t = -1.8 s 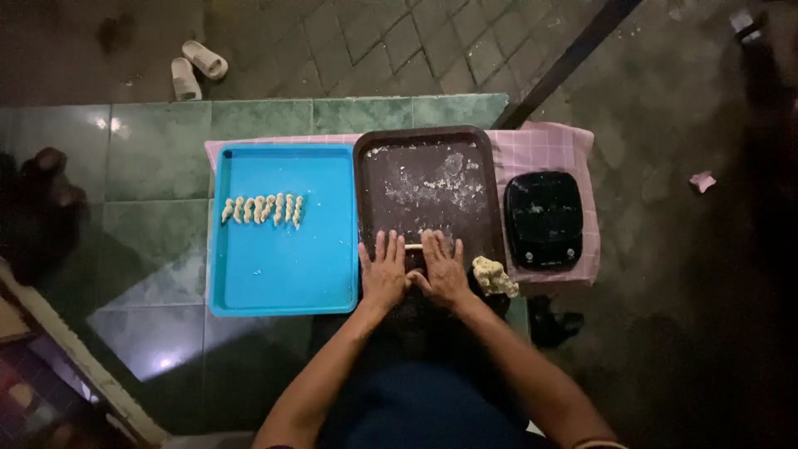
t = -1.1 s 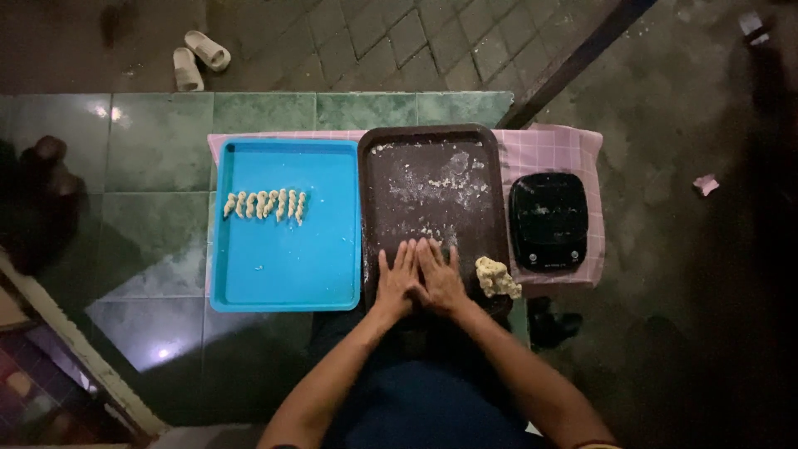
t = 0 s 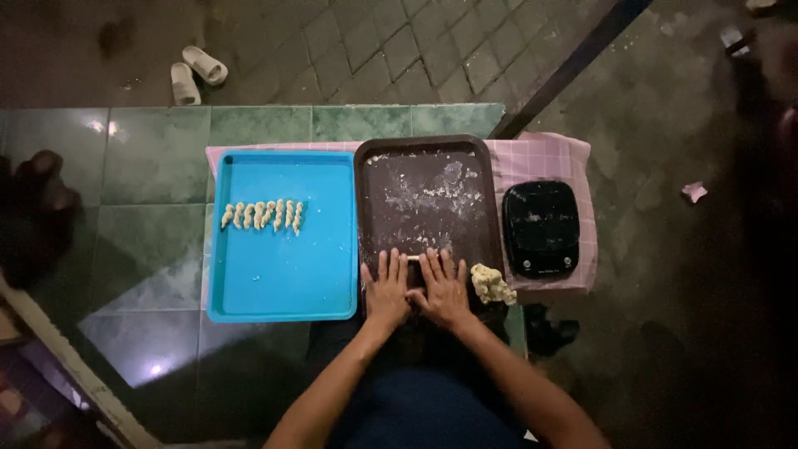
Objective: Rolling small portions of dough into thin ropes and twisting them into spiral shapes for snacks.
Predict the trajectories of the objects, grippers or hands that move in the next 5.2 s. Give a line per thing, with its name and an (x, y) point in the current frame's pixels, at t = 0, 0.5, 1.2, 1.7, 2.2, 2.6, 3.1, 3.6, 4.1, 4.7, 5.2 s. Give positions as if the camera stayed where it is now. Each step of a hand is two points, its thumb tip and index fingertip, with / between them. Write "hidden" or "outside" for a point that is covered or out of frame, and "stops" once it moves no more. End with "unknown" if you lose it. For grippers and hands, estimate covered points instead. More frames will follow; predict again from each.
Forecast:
left hand: (408, 295)/(404, 257) (416, 294)/(400, 260) (423, 297)/(417, 264) (417, 296)/(414, 261) (412, 304)/(411, 267) (413, 308)/(408, 270) (412, 304)/(408, 264) (411, 297)/(407, 259) (411, 303)/(405, 266) (418, 305)/(413, 271) (417, 300)/(418, 268)
right hand: (407, 293)/(421, 256) (413, 294)/(425, 258) (399, 302)/(409, 259) (407, 299)/(417, 259) (406, 307)/(420, 264) (407, 310)/(422, 268) (408, 297)/(422, 261) (411, 291)/(428, 257) (413, 297)/(430, 262) (408, 305)/(423, 267) (405, 306)/(415, 266)

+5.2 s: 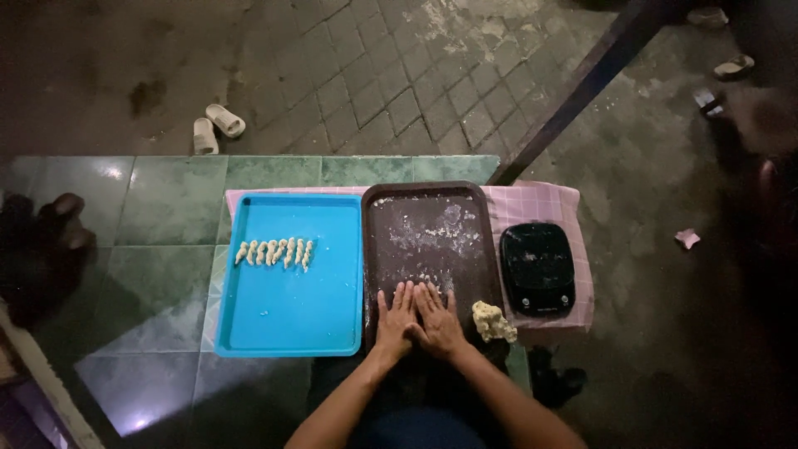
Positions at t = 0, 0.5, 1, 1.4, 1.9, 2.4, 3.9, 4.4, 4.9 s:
left hand: (417, 323)/(418, 291) (414, 318)/(414, 289) (414, 318)/(417, 291) (415, 320)/(415, 289) (416, 322)/(404, 287) (409, 310)/(405, 280) (409, 315)/(397, 281) (408, 313)/(396, 272) (413, 320)/(392, 288)
right hand: (404, 328)/(415, 289) (410, 329)/(422, 292) (409, 325)/(420, 287) (408, 326)/(422, 287) (410, 317)/(426, 282) (403, 315)/(416, 280) (407, 314)/(423, 281) (408, 305)/(422, 273) (408, 318)/(422, 285)

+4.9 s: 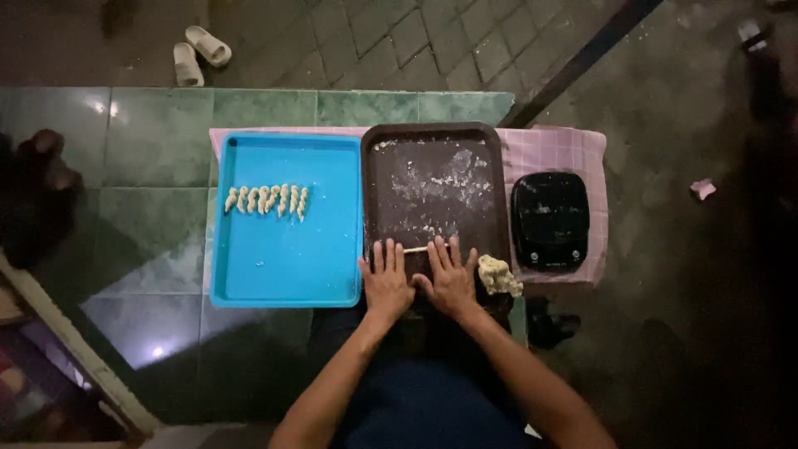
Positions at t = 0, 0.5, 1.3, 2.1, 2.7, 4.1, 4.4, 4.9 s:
left hand: (419, 279)/(398, 246) (421, 276)/(396, 243) (427, 277)/(430, 244) (428, 283)/(428, 246) (430, 272)/(424, 241) (429, 285)/(412, 251) stops
right hand: (413, 277)/(430, 244) (427, 283)/(445, 251) (420, 282)/(435, 242) (422, 284)/(442, 246) (417, 276)/(429, 239) (421, 286)/(434, 249) stops

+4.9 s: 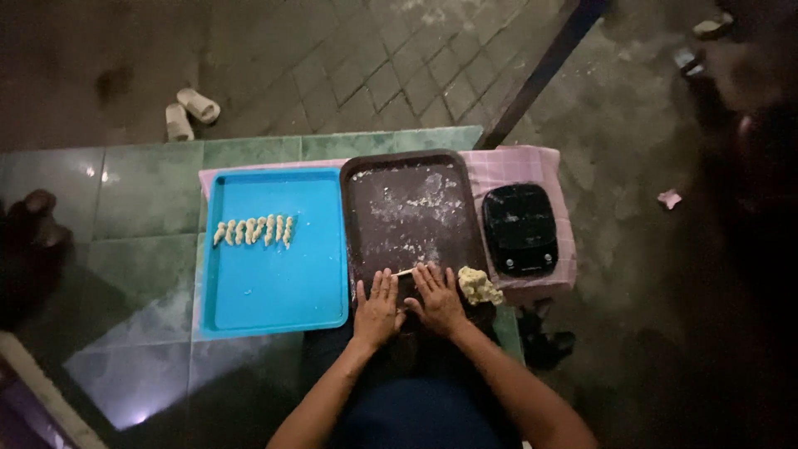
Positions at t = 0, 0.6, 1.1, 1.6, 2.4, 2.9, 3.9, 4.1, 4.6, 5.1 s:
thin dough rope: (405, 272) (405, 271) (401, 273) (396, 269) (396, 268) (394, 262) (390, 254) (385, 259) (380, 263) (386, 257)
left hand: (399, 313)/(394, 277) (397, 308)/(393, 273) (404, 309)/(386, 278) (393, 305)/(377, 274) (398, 306)/(380, 274) (398, 306)/(390, 266) (390, 293)/(390, 250) (389, 300)/(387, 258) (369, 266)/(365, 261) (388, 265)/(391, 256)
right hand: (404, 300)/(413, 268) (402, 307)/(413, 274) (406, 311)/(423, 279) (406, 312)/(420, 279) (409, 308)/(420, 276) (389, 292)/(402, 257) (390, 272)/(393, 245) (391, 282)/(395, 254) (388, 279)/(386, 252) (383, 261)/(379, 254)

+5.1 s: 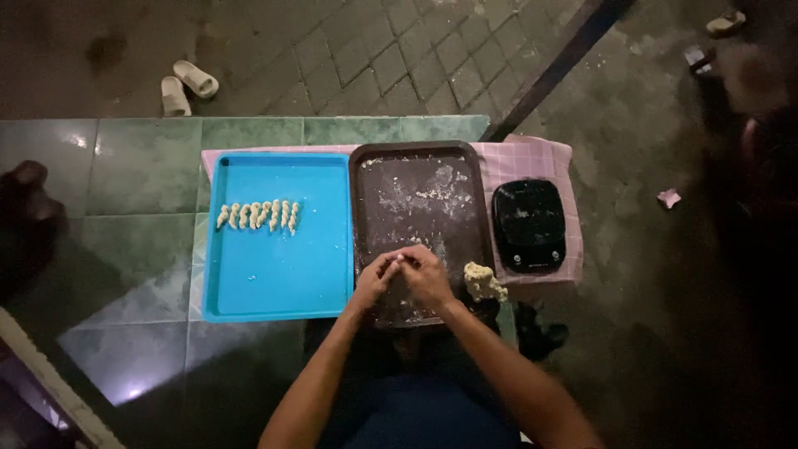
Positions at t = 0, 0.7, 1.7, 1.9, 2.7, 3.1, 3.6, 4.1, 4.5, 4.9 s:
left hand: (401, 265)/(403, 255) (402, 290)/(399, 265) (402, 282)/(399, 258) (401, 283)/(398, 257) (402, 285)/(397, 259) (401, 287)/(396, 260) (419, 283)/(419, 258) (413, 284)/(415, 256) (412, 289)/(413, 257) (394, 296)/(389, 261)
right hand: (398, 263)/(393, 256) (405, 290)/(408, 264) (403, 284)/(411, 257) (406, 288)/(410, 260) (408, 290)/(417, 259) (407, 283)/(417, 252) (425, 284)/(419, 250) (420, 290)/(418, 255) (417, 285)/(421, 255) (395, 268)/(407, 236)

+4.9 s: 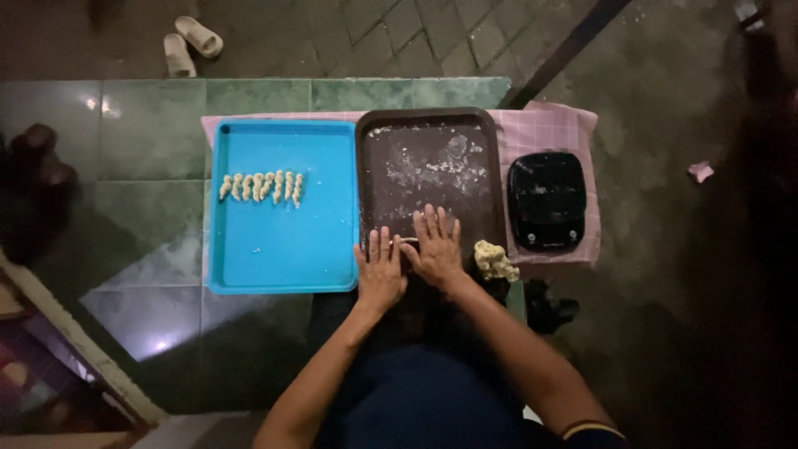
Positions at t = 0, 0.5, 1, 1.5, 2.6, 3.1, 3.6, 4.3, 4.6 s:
thin dough rope: (409, 239) hidden hidden hidden hidden hidden (403, 211) (416, 207) (415, 210)
left hand: (401, 274)/(397, 238) (393, 282)/(369, 248) (400, 290)/(376, 253) (399, 289)/(376, 254) (399, 290)/(376, 254) (400, 290)/(377, 256) (400, 287)/(378, 252) (410, 241)/(404, 212) (405, 242)/(405, 215)
right hand: (403, 246)/(416, 214) (376, 224)/(392, 188) (375, 212)/(393, 176) (379, 222)/(395, 186) (378, 211)/(396, 175) (379, 219)/(398, 182) (389, 163)/(413, 127) (390, 251)/(397, 208) (387, 259)/(394, 214)

